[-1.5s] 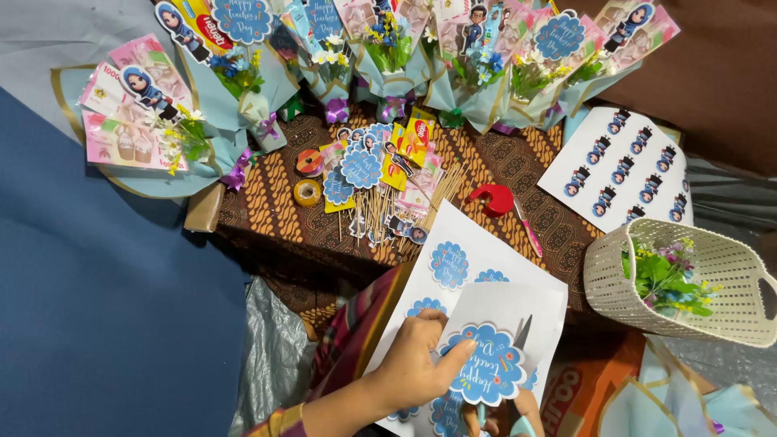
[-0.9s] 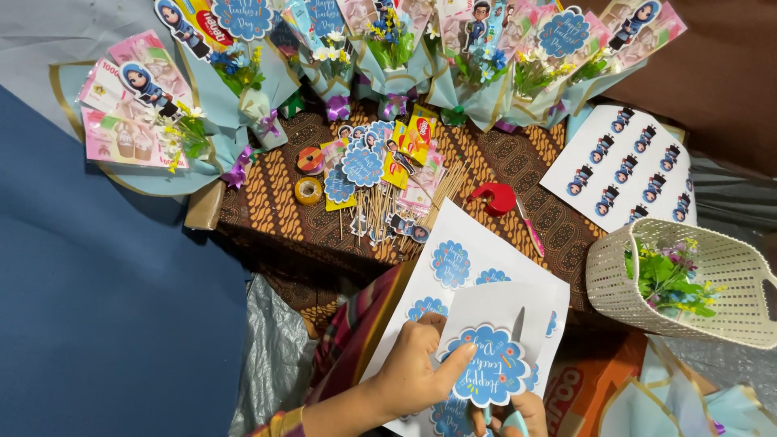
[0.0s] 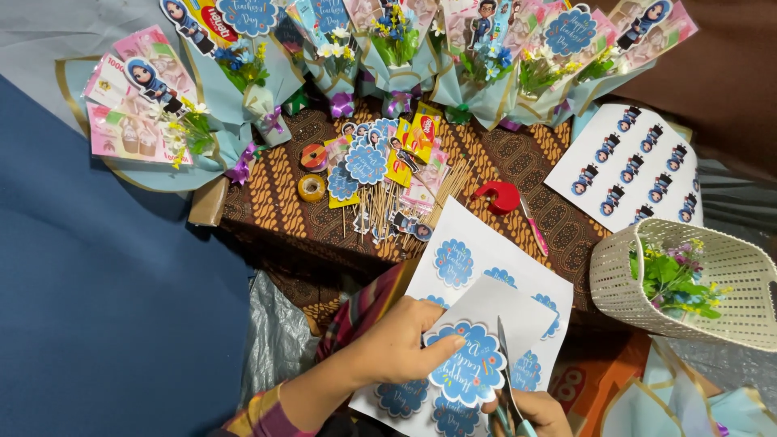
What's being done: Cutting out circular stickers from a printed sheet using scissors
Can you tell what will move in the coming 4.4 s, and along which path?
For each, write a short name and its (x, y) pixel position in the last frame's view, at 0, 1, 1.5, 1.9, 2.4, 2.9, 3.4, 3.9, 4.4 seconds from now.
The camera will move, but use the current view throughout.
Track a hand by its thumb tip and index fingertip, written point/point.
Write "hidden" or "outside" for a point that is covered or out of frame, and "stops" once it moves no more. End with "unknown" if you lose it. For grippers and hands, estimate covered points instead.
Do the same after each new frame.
blue scalloped Happy Teachers' Day sticker with white paper margin: (466, 362) (467, 333) (474, 336) stops
scissors with light blue handles: (509, 391) (490, 383) (489, 384) (493, 387) (494, 388) (495, 388) (500, 390) (504, 390) (507, 393)
left hand: (454, 344)/(434, 352) (465, 339)/(460, 360) (470, 344)/(468, 359) (472, 347)/(466, 369) (470, 349)/(470, 367) (470, 352)/(469, 372) (469, 348)/(456, 366) (468, 347)/(459, 362) (465, 348)/(447, 359)
right hand: (497, 421)/(490, 393) (479, 421)/(464, 378) (488, 421)/(462, 379) (502, 426)/(461, 401) (501, 422)/(463, 396) (501, 419)/(464, 389) (501, 422)/(474, 393) (494, 410)/(480, 401) (518, 390)/(496, 382)

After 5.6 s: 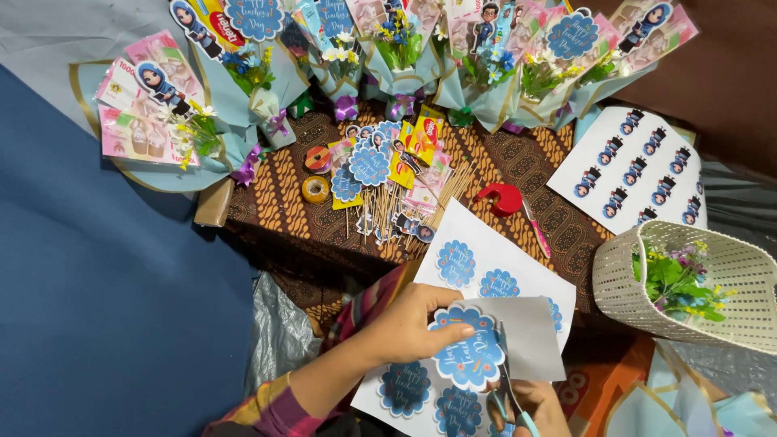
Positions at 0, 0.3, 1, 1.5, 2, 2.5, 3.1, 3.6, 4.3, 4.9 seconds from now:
blue scalloped Happy Teachers' Day sticker with white paper margin: (469, 347) (477, 356) (488, 364) (483, 368) (478, 365) (474, 367) (469, 370) (472, 321) (475, 337) (475, 343)
scissors with light blue handles: (506, 391) (503, 389) (506, 387) (510, 391) (513, 391) (513, 396) (518, 400) (495, 377) (503, 386) (503, 389)
left hand: (462, 334)/(467, 327) (473, 341)/(466, 346) (475, 350)/(453, 365) (472, 350)/(453, 361) (470, 340)/(452, 353) (470, 343)/(456, 353) (466, 346)/(453, 349) (481, 326)/(468, 326) (479, 339)/(474, 347) (480, 344)/(468, 356)
right hand: (514, 420)/(486, 397) (523, 418)/(471, 391) (517, 420)/(476, 396) (515, 420)/(484, 403) (519, 425)/(485, 393) (518, 424)/(515, 429) (518, 427)/(504, 403) (479, 417)/(476, 371) (510, 424)/(480, 383) (514, 433)/(481, 389)

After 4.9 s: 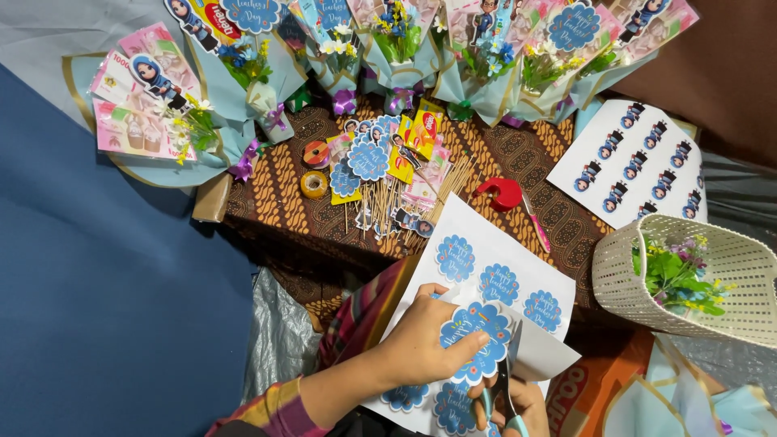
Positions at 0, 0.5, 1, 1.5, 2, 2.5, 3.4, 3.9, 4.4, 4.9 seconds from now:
blue scalloped Happy Teachers' Day sticker with white paper margin: (475, 340) (474, 342) (469, 344) (467, 347) (481, 345) (471, 351) (486, 369) (481, 369) (475, 367) (473, 371)
left hand: (480, 340)/(467, 352) (478, 339)/(468, 353) (475, 341)/(456, 356) (470, 348)/(457, 346) (486, 341)/(485, 341) (475, 341)/(463, 347) (482, 353)/(472, 363) (478, 352)/(473, 359) (474, 343)/(449, 359) (474, 349)/(461, 358)
right hand: (513, 428)/(480, 385) (514, 421)/(481, 386) (504, 386)/(495, 392) (506, 401)/(494, 404) (516, 414)/(470, 392) (507, 418)/(469, 398) (513, 417)/(489, 408) (511, 417)/(481, 390) (508, 419)/(477, 394) (507, 414)/(489, 421)

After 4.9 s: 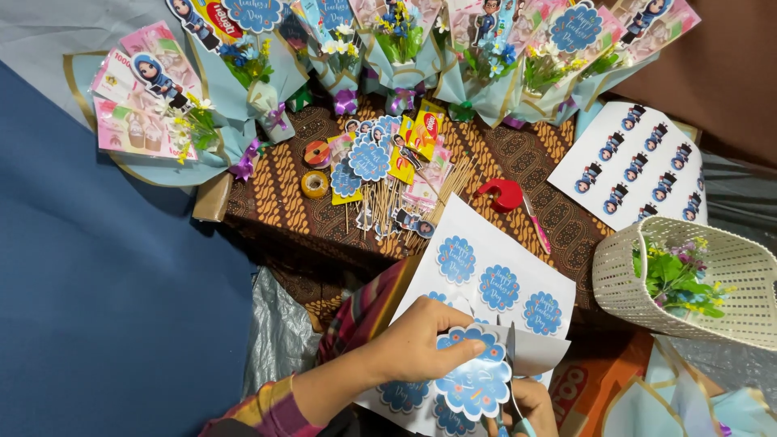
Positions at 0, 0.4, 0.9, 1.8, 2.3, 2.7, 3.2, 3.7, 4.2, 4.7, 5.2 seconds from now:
blue scalloped Happy Teachers' Day sticker with white paper margin: (472, 371) (473, 372) (470, 374) (469, 316) (472, 325) stops
scissors with light blue handles: (509, 393) (509, 392) (510, 396) (484, 365) (491, 372) (492, 372) (488, 373) (485, 372) (489, 374) (493, 375) (500, 374)
left hand: (473, 349)/(460, 358) (475, 348)/(456, 358) (472, 352)/(475, 355) (477, 328)/(479, 332) (478, 338)/(475, 347) (478, 341)/(483, 358) (480, 338)/(477, 363) (473, 339)/(473, 360) (475, 345)/(475, 361) (477, 344)/(467, 344) (480, 346)/(475, 346)
right hand: (506, 415)/(488, 421) (493, 414)/(491, 422) (495, 415)/(494, 421) (466, 407)/(456, 366) (501, 416)/(468, 370) (477, 376)/(471, 370) (474, 375)/(459, 374) (481, 411)/(463, 371) (470, 384)/(464, 368) (480, 386)/(473, 369) (487, 396)/(485, 369)

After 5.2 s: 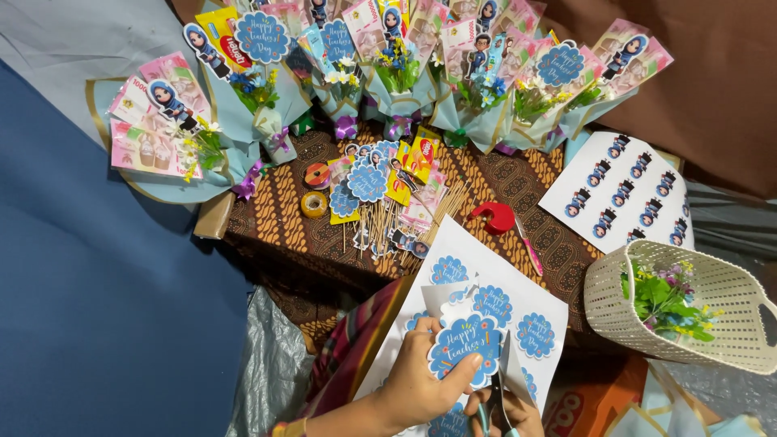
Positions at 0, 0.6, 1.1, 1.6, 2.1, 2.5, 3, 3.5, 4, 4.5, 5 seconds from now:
blue scalloped Happy Teachers' Day sticker with white paper margin: (465, 348) (466, 354) (465, 350) (466, 351) (470, 385) (473, 389) (473, 391) (475, 394) (474, 394) (466, 390) (463, 393)
left hand: (474, 364)/(470, 364) (476, 368)/(463, 354) (477, 364)/(461, 340) (471, 364)/(468, 324) (474, 366)/(474, 363) (476, 366)/(467, 373) (474, 367)/(460, 378) (475, 366)/(459, 379) (475, 368)/(458, 377) stops
right hand: (484, 418)/(482, 391) (510, 395)/(489, 410) (511, 395)/(484, 403) (494, 431)/(480, 383) (477, 422)/(469, 424) (475, 412)/(469, 406) (463, 433)/(470, 419) (475, 413)/(472, 405) (482, 423)/(479, 427) (485, 433)/(477, 426) (481, 429)/outside

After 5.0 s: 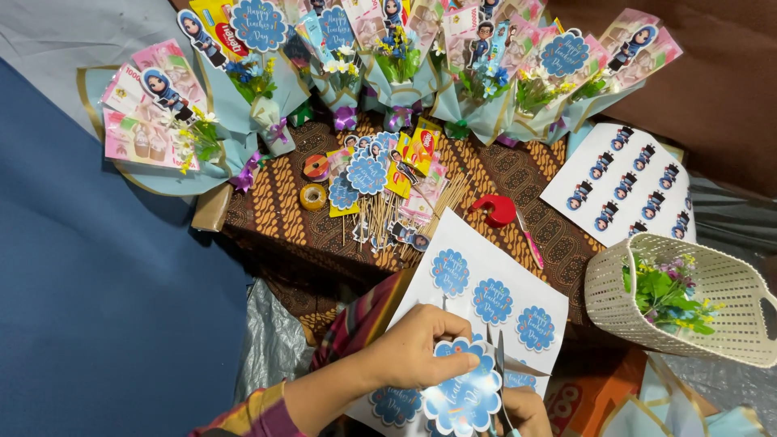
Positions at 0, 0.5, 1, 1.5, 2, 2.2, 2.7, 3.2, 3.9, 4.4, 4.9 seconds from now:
blue scalloped Happy Teachers' Day sticker with white paper margin: (463, 386) (474, 347) (475, 323) (477, 331) (478, 333) (478, 333) (480, 335) (484, 340) stops
scissors with light blue handles: (500, 401) (506, 387) (479, 373) (487, 379) (496, 383) (500, 385) (503, 388) (503, 391) (498, 391) (498, 394) (504, 399)
left hand: (466, 362)/(453, 368) (478, 332)/(456, 336) (485, 335)/(485, 349) (482, 342)/(477, 363) (485, 346)/(474, 367) (484, 347)/(473, 366) (486, 349)/(477, 363) (490, 354)/(474, 373) (489, 354)/(475, 379) (489, 359)/(474, 378) (485, 363)/(456, 375)
right hand: (479, 421)/(482, 431) (500, 420)/(477, 395) (455, 415)/(463, 358) (488, 413)/(462, 371) (493, 416)/(466, 388) (496, 413)/(469, 394) (489, 400)/(471, 398) (485, 401)/(470, 396) (480, 409)/(468, 394) (482, 411)/(473, 405) (497, 421)/(482, 420)

